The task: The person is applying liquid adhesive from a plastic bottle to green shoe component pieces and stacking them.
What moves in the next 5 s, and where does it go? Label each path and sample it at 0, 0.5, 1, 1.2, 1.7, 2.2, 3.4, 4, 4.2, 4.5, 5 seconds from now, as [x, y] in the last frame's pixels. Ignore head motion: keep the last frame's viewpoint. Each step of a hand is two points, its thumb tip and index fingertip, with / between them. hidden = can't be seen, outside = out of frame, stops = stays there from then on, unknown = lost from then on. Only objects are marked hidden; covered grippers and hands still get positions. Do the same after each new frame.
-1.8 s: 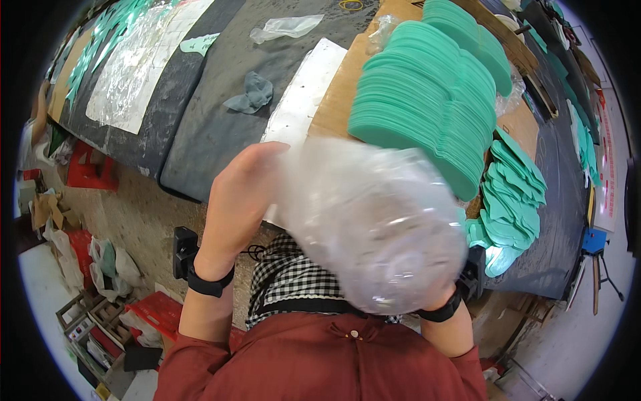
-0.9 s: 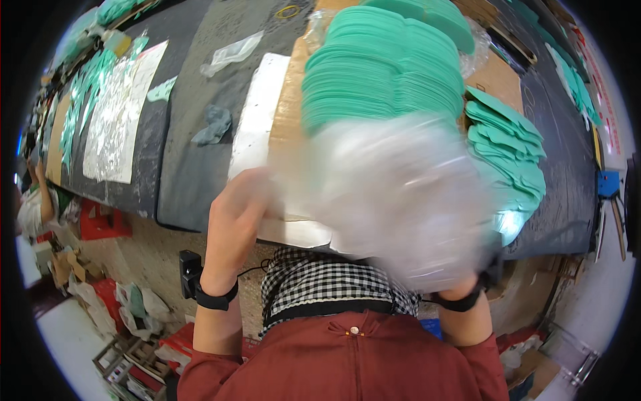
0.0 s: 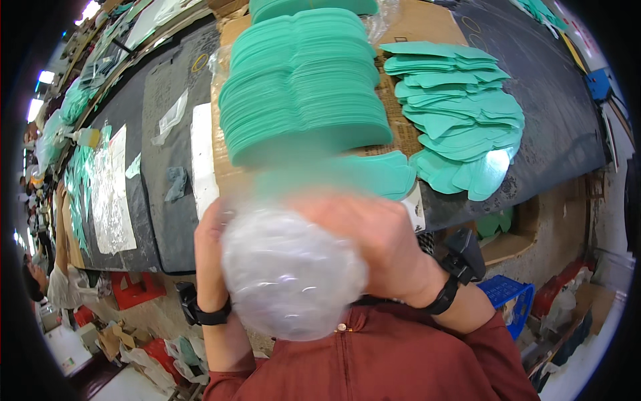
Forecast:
plastic glue bottle wrapped in clear bag: [290, 263] [458, 195] [503, 175] [525, 180] [415, 194] [297, 222] [487, 151] [404, 164] [490, 156] [421, 161] [205, 277]
flat green shoe component piece: [335, 178] [321, 187] [341, 182] [338, 170] [300, 188] hidden [327, 183] stops
left hand: [239, 214]/[239, 199] [253, 217]/[248, 202] [243, 211]/[243, 203] [232, 203]/[231, 196] [260, 213]/[270, 203] [246, 236]/[244, 212] [347, 214]/[338, 161] [300, 211]/[290, 190] [299, 214]/[293, 192] [265, 225]/[257, 207] [222, 239]/[211, 224]
right hand: [314, 245]/[294, 200] [415, 240]/[431, 190] [501, 201]/[517, 171] [535, 203]/[536, 176] [395, 217]/[398, 167] [298, 234]/[279, 185] [458, 181]/[479, 152] [388, 202]/[385, 163] [462, 192]/[476, 153] [407, 206]/[397, 176] [239, 253]/[209, 222]

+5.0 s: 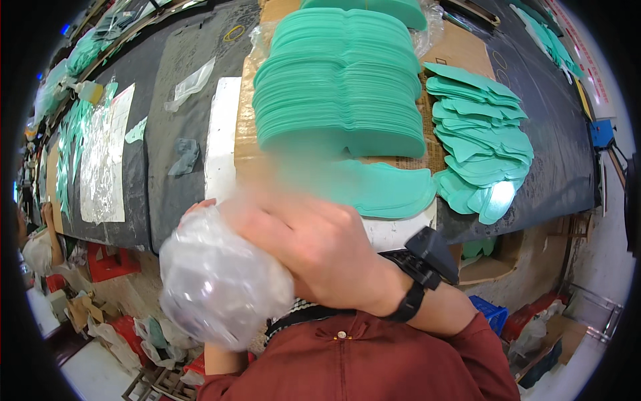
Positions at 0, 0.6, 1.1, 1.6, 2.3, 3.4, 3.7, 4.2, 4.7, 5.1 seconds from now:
plastic glue bottle wrapped in clear bag: [226, 273] [489, 197] [320, 259] [346, 282] [506, 205] [452, 181] [363, 197] [442, 225] [462, 191] [441, 216]
flat green shoe component piece: [366, 188] [366, 188] [366, 188] [366, 188] [366, 188] [331, 188] [292, 178] [338, 187] [350, 188] [335, 186]
left hand: [229, 226]/[218, 208] [308, 223]/[306, 185] [236, 215]/[231, 196] [235, 191]/[226, 168] [260, 145]/[246, 134] [282, 195]/[273, 183] [279, 198]/[277, 186] [279, 202]/[279, 187] [279, 204]/[285, 190] [271, 200]/[276, 179]
right hand: [266, 248]/[243, 209] [462, 222]/[472, 198] [337, 243]/[348, 189] [351, 262]/[367, 206] [508, 226]/[515, 200] [439, 216]/[445, 181] [376, 208]/[362, 172] [405, 240]/[418, 195] [448, 206]/[464, 175] [410, 237]/[427, 202]

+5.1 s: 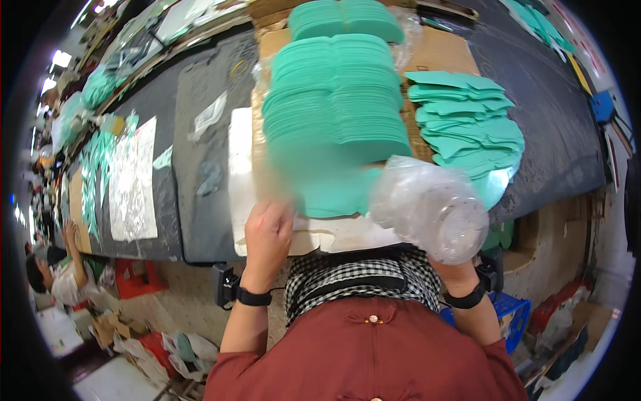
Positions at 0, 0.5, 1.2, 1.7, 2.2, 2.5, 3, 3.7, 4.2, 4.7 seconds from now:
plastic glue bottle wrapped in clear bag: [429, 209] [364, 165] [470, 222] [369, 207] [494, 191] [477, 208] [514, 198] [409, 222] [399, 178] [434, 191]
flat green shoe component piece: [339, 193] [344, 193] [353, 192] [287, 193] [354, 193] [358, 190] [362, 187] [319, 191] stops
left hand: [288, 211]/[290, 192] [238, 231]/[227, 214] [284, 203]/[286, 191] [238, 222]/[230, 205] [313, 213]/[303, 187] [313, 213]/[301, 191] [304, 216]/[309, 214] [299, 231]/[314, 214] [299, 241]/[310, 219] [261, 237]/[260, 223]
right hand: [403, 229]/[415, 198] [340, 210]/[337, 174] [460, 239]/[470, 219] [331, 252]/[326, 205] [455, 219]/[482, 188] [458, 223]/[482, 199] [544, 217]/[523, 172] [397, 234]/[384, 206] [368, 209]/[369, 173] [417, 220]/[422, 190]

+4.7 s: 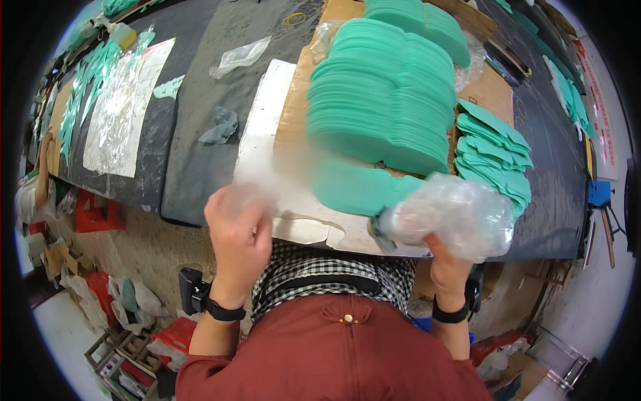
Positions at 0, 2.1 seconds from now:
plastic glue bottle wrapped in clear bag: [449, 218] [495, 209]
flat green shoe component piece: [366, 188] [398, 195]
left hand: [264, 211]/[269, 196] [335, 213]/[354, 191]
right hand: [423, 239]/[439, 212] [460, 221]/[486, 201]

